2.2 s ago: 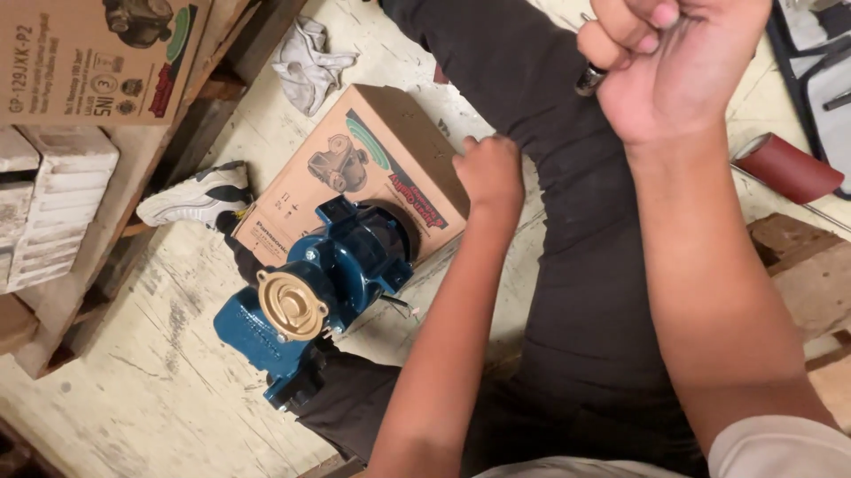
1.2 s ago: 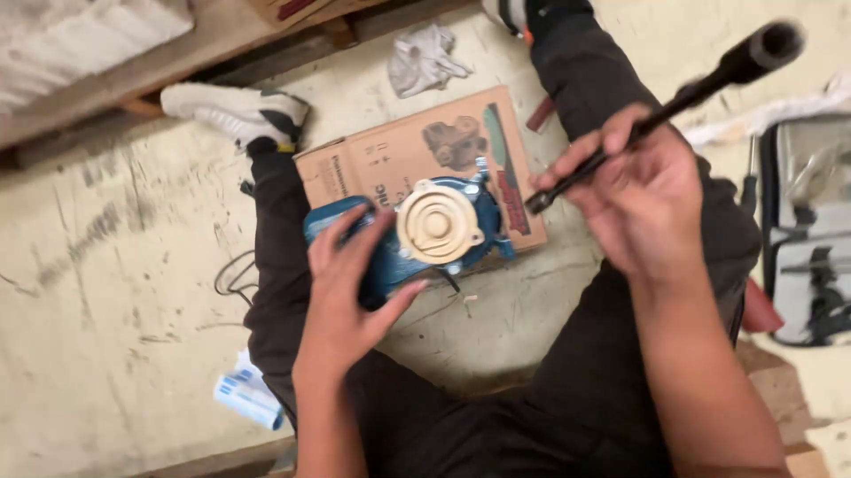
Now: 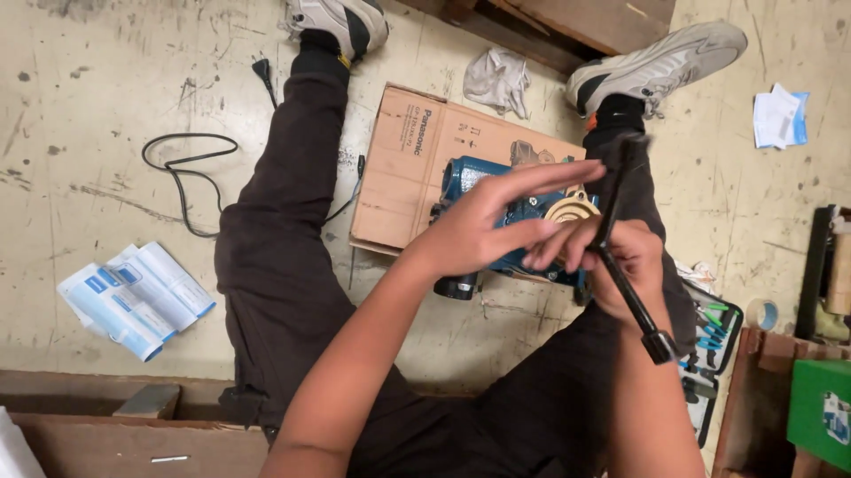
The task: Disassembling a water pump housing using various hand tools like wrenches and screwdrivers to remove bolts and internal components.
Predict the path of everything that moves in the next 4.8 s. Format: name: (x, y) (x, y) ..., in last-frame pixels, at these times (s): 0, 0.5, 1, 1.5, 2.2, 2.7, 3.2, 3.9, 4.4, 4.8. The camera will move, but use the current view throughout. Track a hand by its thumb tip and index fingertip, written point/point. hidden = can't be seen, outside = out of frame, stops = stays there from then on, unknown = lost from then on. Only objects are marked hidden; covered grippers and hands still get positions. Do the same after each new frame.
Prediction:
black Y-shaped socket wrench: (602, 243) (607, 226) (616, 246) (609, 243) (598, 249) (618, 267) (595, 257) (575, 243) (601, 235) (588, 240)
left hand: (538, 214)/(599, 164) (626, 250)/(632, 217) (605, 253)/(649, 208) (626, 268)/(630, 244) (608, 241)/(606, 224) (614, 285)/(605, 222) (566, 254)/(569, 248) (556, 256)/(550, 251) (575, 249)/(572, 238) (575, 252)/(570, 230)
right hand: (580, 254)/(568, 267) (571, 229)/(593, 218) (573, 256)/(568, 257) (571, 253)/(587, 230) (596, 258)/(592, 254) (613, 250)/(606, 273) (592, 266)/(609, 231) (572, 269)/(578, 255) (597, 244)/(574, 236) (571, 248)/(584, 239)

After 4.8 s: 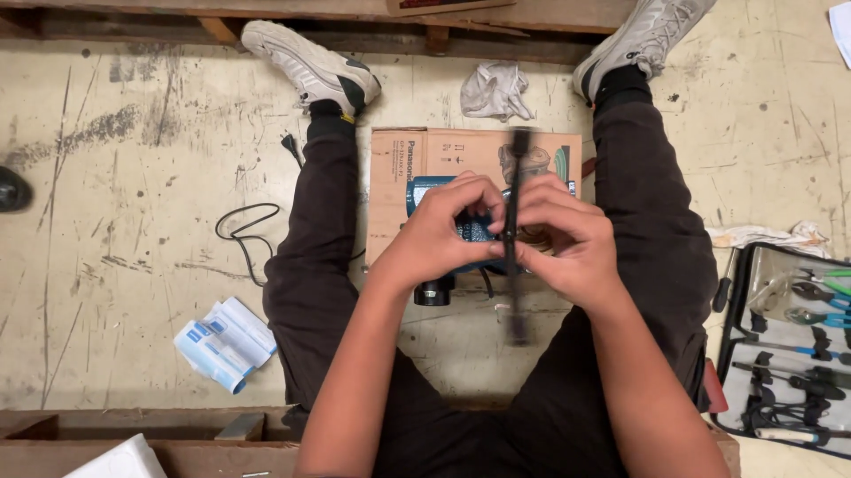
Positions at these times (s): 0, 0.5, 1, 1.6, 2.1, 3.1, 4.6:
black Y-shaped socket wrench: (512, 234) (504, 231) (511, 239) (463, 243) (370, 206) (399, 226) (699, 362)
left hand: (510, 247)/(498, 227) (501, 243)/(499, 228) (514, 254)/(500, 228) (515, 260)/(516, 225) (421, 211)/(447, 218) (455, 221)/(462, 231) (620, 380)/(593, 373)
right hand: (489, 245)/(502, 234) (488, 251)/(498, 230) (488, 247)/(500, 227) (511, 259)/(518, 218) (500, 245)/(502, 229) (596, 243)/(594, 250) (686, 352)/(642, 354)

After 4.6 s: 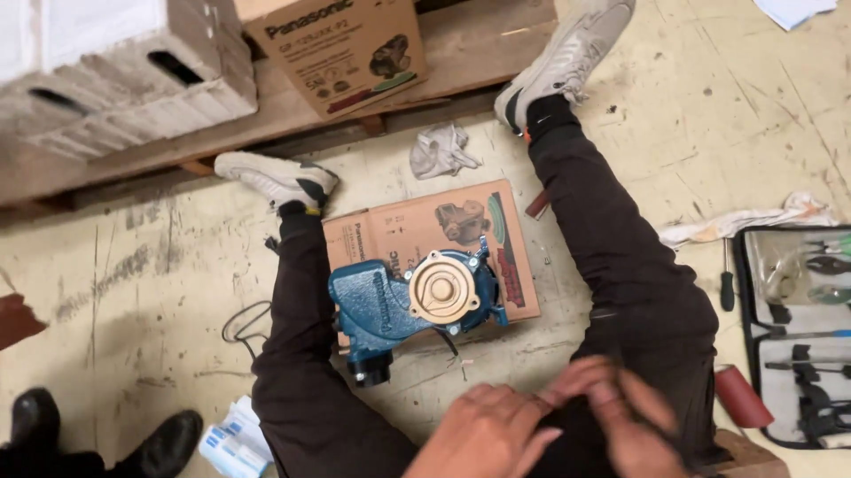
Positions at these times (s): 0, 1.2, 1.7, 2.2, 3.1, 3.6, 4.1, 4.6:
black Y-shaped socket wrench: (625, 392) (488, 115) (462, 68) stops
round brass pump cover: (441, 289) (441, 289) (441, 289) (441, 289) (415, 293) (532, 239) (787, 367) (723, 351)
left hand: (553, 424)/(532, 420) (250, 182)/(222, 178) (219, 145)/(187, 134) (256, 180)/(212, 165) (384, 349)/(367, 269) (405, 339)/(388, 269) unknown
right hand: (606, 384)/(576, 390) (499, 120)/(504, 112) (477, 42)/(473, 21) (405, 330)/(385, 254) (421, 295)/(402, 282) (528, 269)/(509, 216) (793, 352)/(780, 344) (707, 369)/(714, 325)

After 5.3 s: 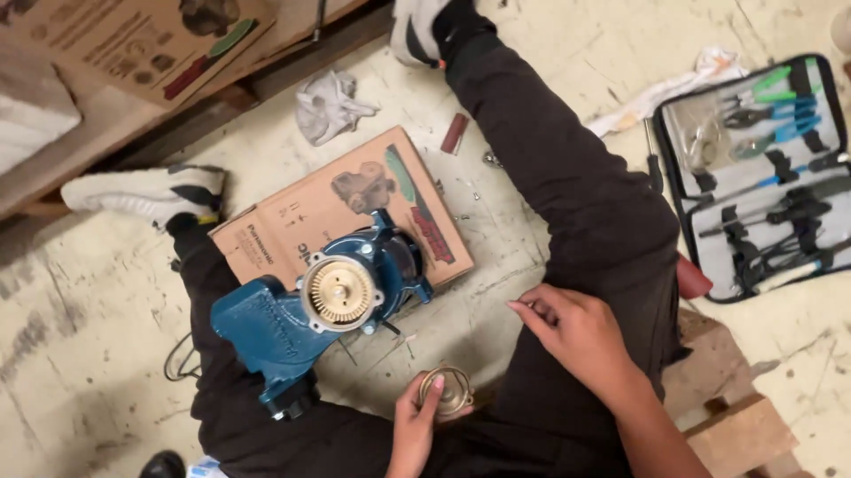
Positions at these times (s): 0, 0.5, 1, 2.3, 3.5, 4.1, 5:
round brass pump cover: (445, 392) (445, 360) (451, 350) (231, 266) (296, 264) (299, 258) (301, 266)
small piece of red sandpaper: (453, 133) (462, 121) (437, 129) (334, 213) (252, 283) (280, 276) (244, 250)
left hand: (441, 378)/(451, 386) (437, 351)/(437, 357) (439, 359)/(436, 367) (148, 327)/(169, 286) (187, 296)/(240, 294) (182, 297)/(238, 276) (206, 296)/(250, 280)
right hand: (517, 309)/(523, 309) (441, 129)/(461, 136) (417, 157)/(426, 140) (311, 259)/(316, 219) (270, 287)/(217, 303) (296, 293)/(243, 318) (248, 318)/(211, 314)

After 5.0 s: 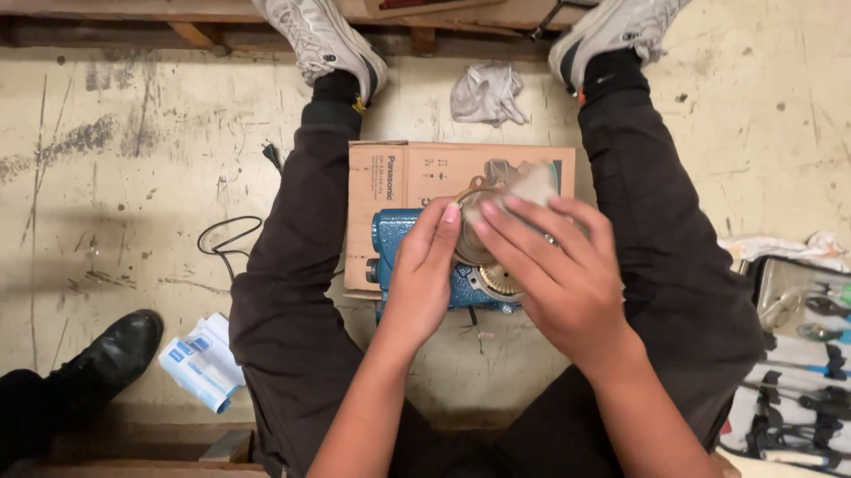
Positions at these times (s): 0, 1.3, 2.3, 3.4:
small piece of red sandpaper: (527, 193) (521, 189) (505, 261) (505, 208)
left hand: (454, 211)/(478, 217) (460, 210)/(484, 215) (452, 206)/(480, 205) (444, 213)/(464, 234)
right hand: (506, 252)/(470, 231) (509, 253)/(476, 230) (552, 281)/(493, 281) (514, 255)/(473, 245)

